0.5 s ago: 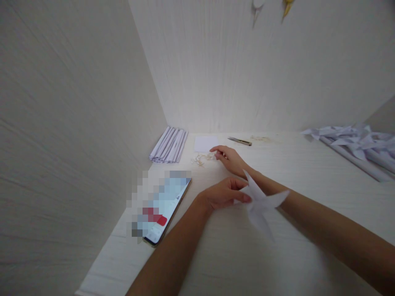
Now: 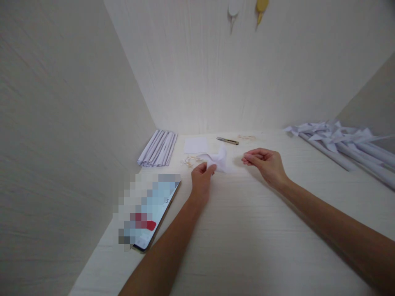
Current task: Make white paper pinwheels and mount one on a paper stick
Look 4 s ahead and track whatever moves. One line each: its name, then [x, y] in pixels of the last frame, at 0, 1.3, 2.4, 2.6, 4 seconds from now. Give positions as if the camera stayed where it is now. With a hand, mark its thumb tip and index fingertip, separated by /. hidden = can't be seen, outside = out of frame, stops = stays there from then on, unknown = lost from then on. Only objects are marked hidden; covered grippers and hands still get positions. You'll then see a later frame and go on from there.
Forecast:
white paper pinwheel: [215, 160] [222, 164] stops
small wooden pin: [243, 159] [226, 167] [226, 170] [226, 169] [223, 168]
left hand: [216, 166]/[214, 169] [220, 169]/[221, 171] stops
right hand: [244, 155]/[245, 155] [228, 167]/[229, 175] [228, 171]/[231, 180] [227, 171]/[230, 180] [224, 170]/[228, 180]

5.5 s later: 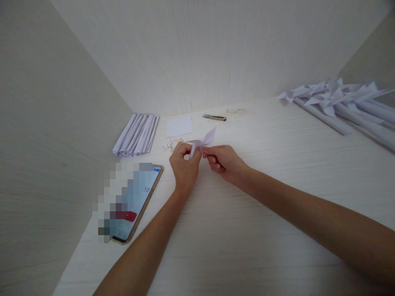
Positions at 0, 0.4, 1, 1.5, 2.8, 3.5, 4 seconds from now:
right hand: [202, 149]/[206, 155] [205, 149]/[210, 159] [210, 146]/[216, 154] [211, 147]/[215, 152] [206, 148]/[211, 158] stops

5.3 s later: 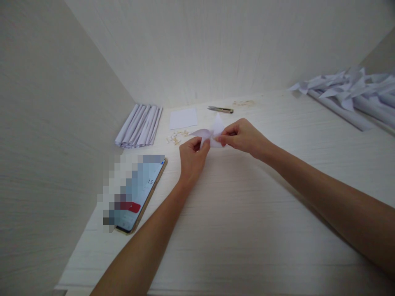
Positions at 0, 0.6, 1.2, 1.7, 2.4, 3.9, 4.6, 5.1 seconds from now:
left hand: [209, 140]/[211, 145] [209, 140]/[210, 145] [207, 140]/[209, 144] [207, 140]/[209, 145] [207, 140]/[209, 145] [206, 135]/[207, 152] stops

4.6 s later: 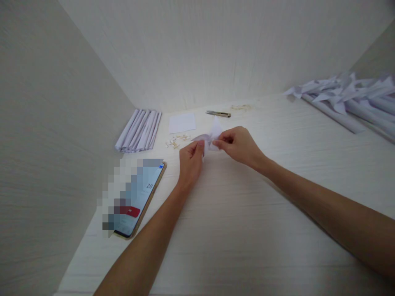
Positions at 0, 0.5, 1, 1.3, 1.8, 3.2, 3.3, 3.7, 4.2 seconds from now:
left hand: [203, 140]/[205, 155] [204, 140]/[204, 156] [204, 140]/[204, 156] [203, 140]/[203, 156] [205, 140]/[207, 155] [206, 142]/[213, 146] [207, 145]/[213, 144] stops

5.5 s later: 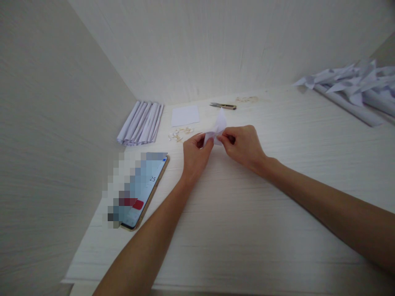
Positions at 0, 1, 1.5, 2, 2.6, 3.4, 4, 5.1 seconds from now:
white paper pinwheel: [215, 133] [217, 131] [219, 130] [220, 130] [220, 132] [221, 131] [222, 128] [222, 128]
left hand: [213, 138]/[217, 136] [214, 137]/[219, 138] [212, 133]/[216, 146] [212, 133]/[220, 139] [213, 134]/[219, 143] [215, 134]/[220, 143] [217, 136]/[224, 135] [216, 135]/[221, 133]

